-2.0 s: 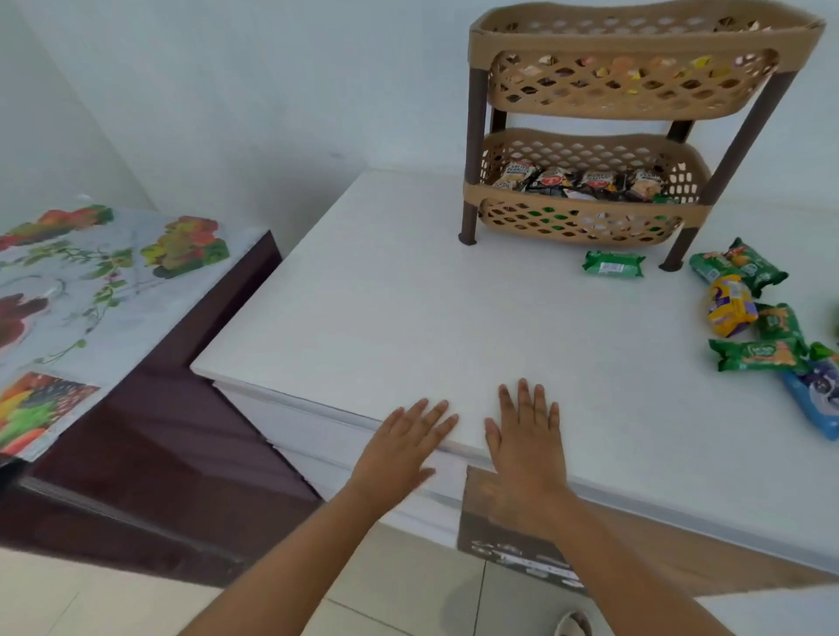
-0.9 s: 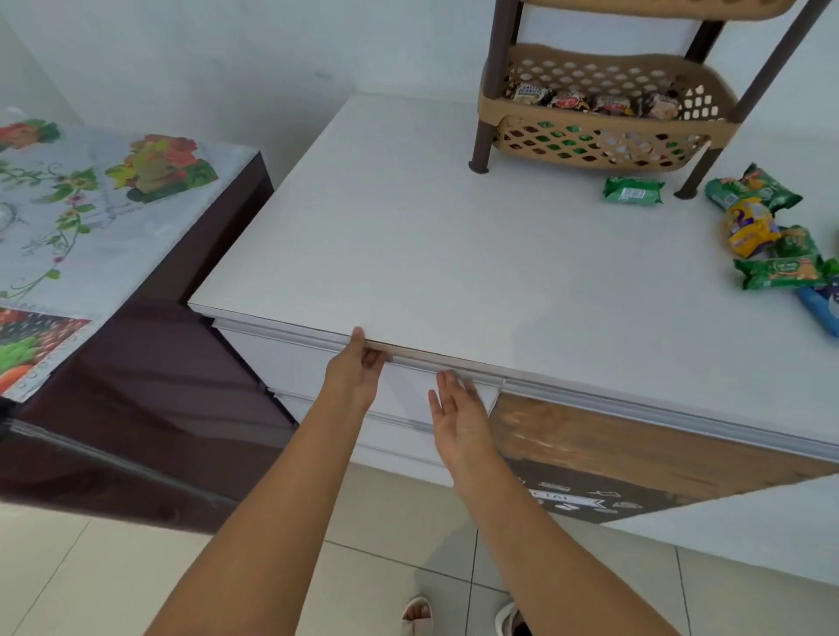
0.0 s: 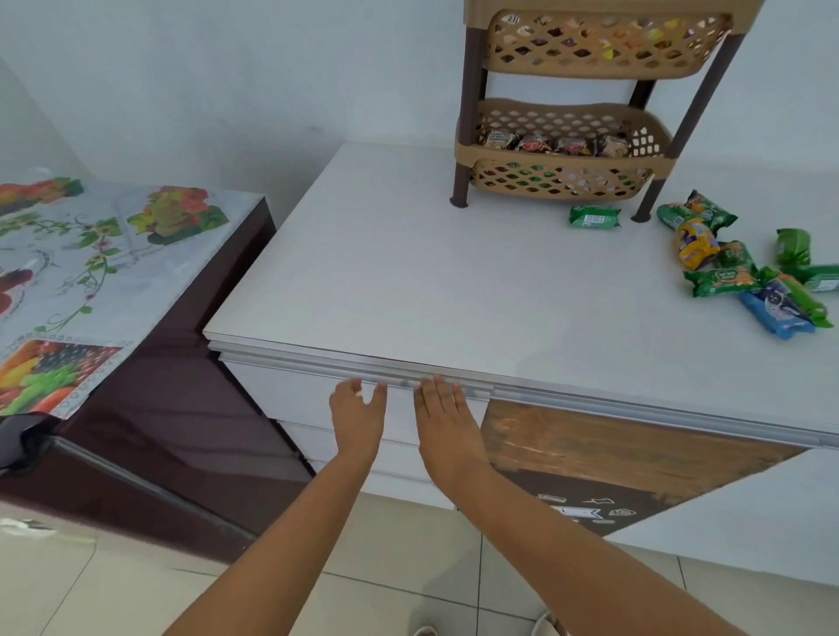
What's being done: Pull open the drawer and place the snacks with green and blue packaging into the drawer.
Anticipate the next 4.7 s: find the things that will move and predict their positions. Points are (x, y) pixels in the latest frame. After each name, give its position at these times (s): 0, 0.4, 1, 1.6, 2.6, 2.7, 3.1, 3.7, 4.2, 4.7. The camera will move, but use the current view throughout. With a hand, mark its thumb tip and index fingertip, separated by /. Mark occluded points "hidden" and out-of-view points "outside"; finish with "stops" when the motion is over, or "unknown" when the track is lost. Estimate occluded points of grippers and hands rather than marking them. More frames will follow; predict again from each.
white drawer: (334, 395) (334, 390) (338, 409) (328, 457) (333, 448) stops
green cookie packet: (722, 281) (722, 281) (722, 281) (722, 281) (722, 281) (722, 281) (733, 278) (683, 283) (437, 392) (391, 409)
blue and lime snack packets: (785, 304) (785, 304) (785, 304) (785, 304) (785, 304) (785, 304) (768, 301) (726, 305) (487, 380) (418, 410)
left hand: (378, 379)/(366, 383) (369, 351)/(381, 355) (358, 400)/(369, 402) (373, 527)/(364, 527) (636, 385)/(607, 349) (664, 362)/(637, 320) (719, 312)/(712, 265) (674, 300)/(655, 281) (449, 417)/(433, 402) (394, 431)/(375, 426)
right hand: (428, 422)/(422, 370) (431, 435)/(421, 394) (415, 449)/(418, 392) outside/(391, 571) (683, 333)/(703, 301) (723, 317)/(760, 287) (743, 306)/(779, 273) (694, 316)/(732, 278) (455, 401)/(492, 337) (391, 422)/(431, 408)

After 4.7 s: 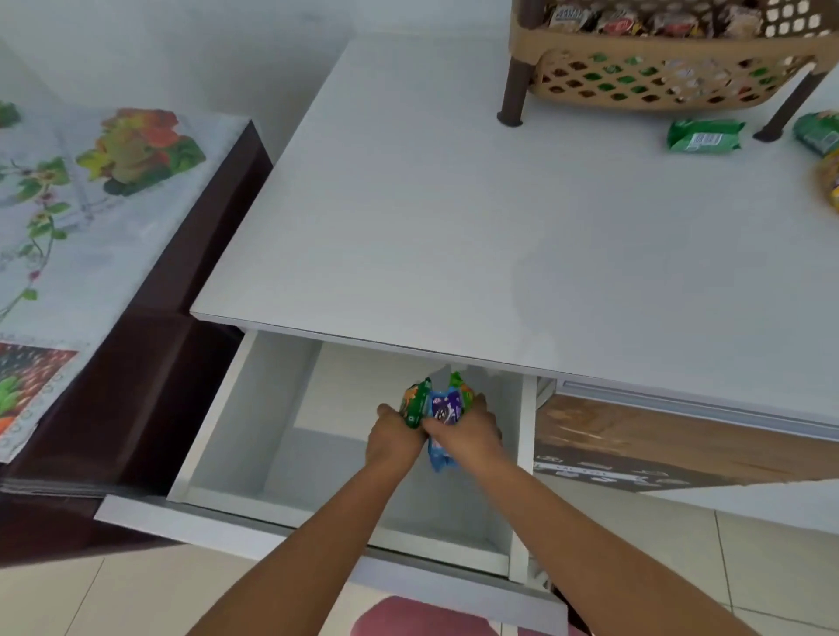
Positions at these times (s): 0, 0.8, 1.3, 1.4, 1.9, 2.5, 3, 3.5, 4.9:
green cookie packet: (416, 403) (405, 419) (404, 408) stops
blue and lime snack packets: (450, 409) (436, 420) (449, 429) stops
yellow and green snack packets: (831, 181) (831, 181) (831, 181) (831, 181) (831, 181) outside outside outside (351, 426)
lime and dark green snack packets: outside outside outside outside outside outside outside outside (415, 476)
left hand: (421, 430)/(397, 421) (415, 439)/(384, 414) (539, 334)/(531, 324) (594, 312)/(582, 299) (800, 267)/(763, 229) outside outside outside/(813, 244) (367, 423)/(341, 422)
right hand: (418, 425)/(464, 400) (418, 413)/(460, 400) (531, 375)/(546, 318) (612, 333)/(640, 284) outside outside outside outside (389, 459)/(416, 454)

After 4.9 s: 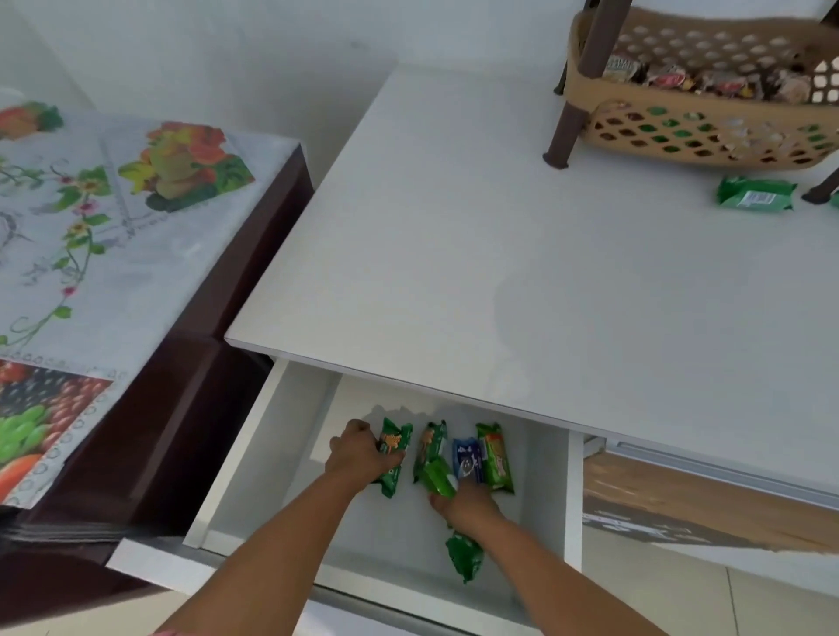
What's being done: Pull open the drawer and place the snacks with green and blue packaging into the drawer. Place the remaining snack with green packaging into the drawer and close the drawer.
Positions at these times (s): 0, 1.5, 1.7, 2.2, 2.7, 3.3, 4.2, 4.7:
yellow and green snack packets: (388, 452) (390, 498) (386, 472) stops
lime and dark green snack packets: (452, 511) (444, 516) (433, 494) stops
green snack packet with barcode: (755, 194) (755, 194) (755, 194) (755, 194) (755, 194) (767, 190) (742, 252) (553, 394)
pair of green cookie packets: outside outside outside outside outside outside (811, 255) (675, 341)
left hand: (404, 450)/(373, 445) (402, 473)/(412, 437) (463, 471)/(473, 441) (681, 392)/(712, 355) (795, 317)/(767, 247) (759, 214)/(762, 153) (744, 265)/(723, 223) (563, 431)/(552, 367)
right hand: (426, 491)/(450, 486) (439, 512)/(458, 466) (450, 486)/(461, 446) (642, 415)/(636, 370) outside outside (799, 275)/(796, 259) (647, 388)/(647, 349)

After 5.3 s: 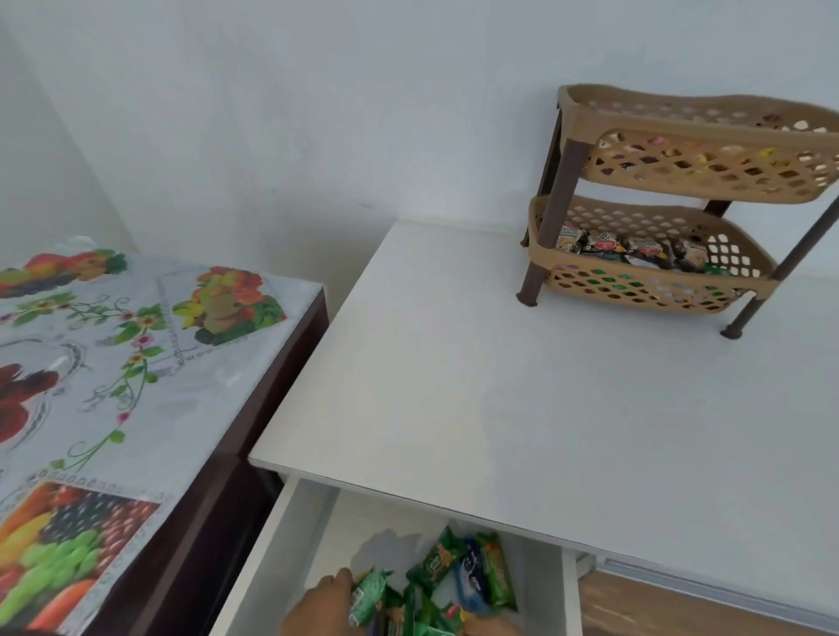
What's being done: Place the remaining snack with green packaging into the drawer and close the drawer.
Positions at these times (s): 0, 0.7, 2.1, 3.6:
white drawer: (393, 570) (393, 570) (393, 625) (394, 524)
green snack packet with barcode: (367, 595) (333, 595) (348, 582) hidden
pair of green cookie packets: (444, 623) (393, 537) (407, 527) hidden
left hand: (375, 608)/(357, 583) (329, 622)/(312, 582) outside (470, 523)/(451, 472)
right hand: (520, 605)/(522, 575) (381, 565)/(393, 529) outside (487, 521)/(490, 478)

